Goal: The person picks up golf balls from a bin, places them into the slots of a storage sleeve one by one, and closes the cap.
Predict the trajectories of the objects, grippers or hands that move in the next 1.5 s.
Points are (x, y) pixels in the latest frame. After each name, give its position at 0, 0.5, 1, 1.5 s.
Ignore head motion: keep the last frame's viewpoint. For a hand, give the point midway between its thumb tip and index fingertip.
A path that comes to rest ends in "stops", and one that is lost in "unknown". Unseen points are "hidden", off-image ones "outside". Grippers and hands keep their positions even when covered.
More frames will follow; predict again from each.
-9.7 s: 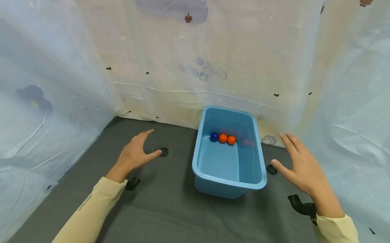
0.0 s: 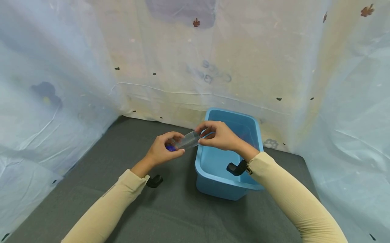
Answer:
right hand: (195, 138) (200, 133) (208, 128) (212, 129)

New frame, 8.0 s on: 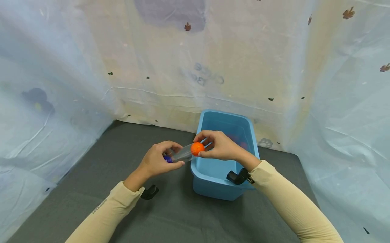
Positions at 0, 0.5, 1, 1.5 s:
orange golf ball: (197, 149) (198, 149) (194, 151) (178, 157)
right hand: (194, 150) (194, 150) (196, 150) (200, 142)

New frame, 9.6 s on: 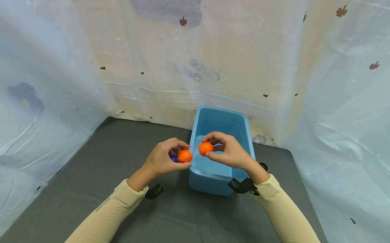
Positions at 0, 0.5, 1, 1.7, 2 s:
orange golf ball: (206, 149) (206, 150) (207, 151) (196, 153) (193, 153)
right hand: (202, 149) (202, 150) (203, 151) (218, 145) (237, 141)

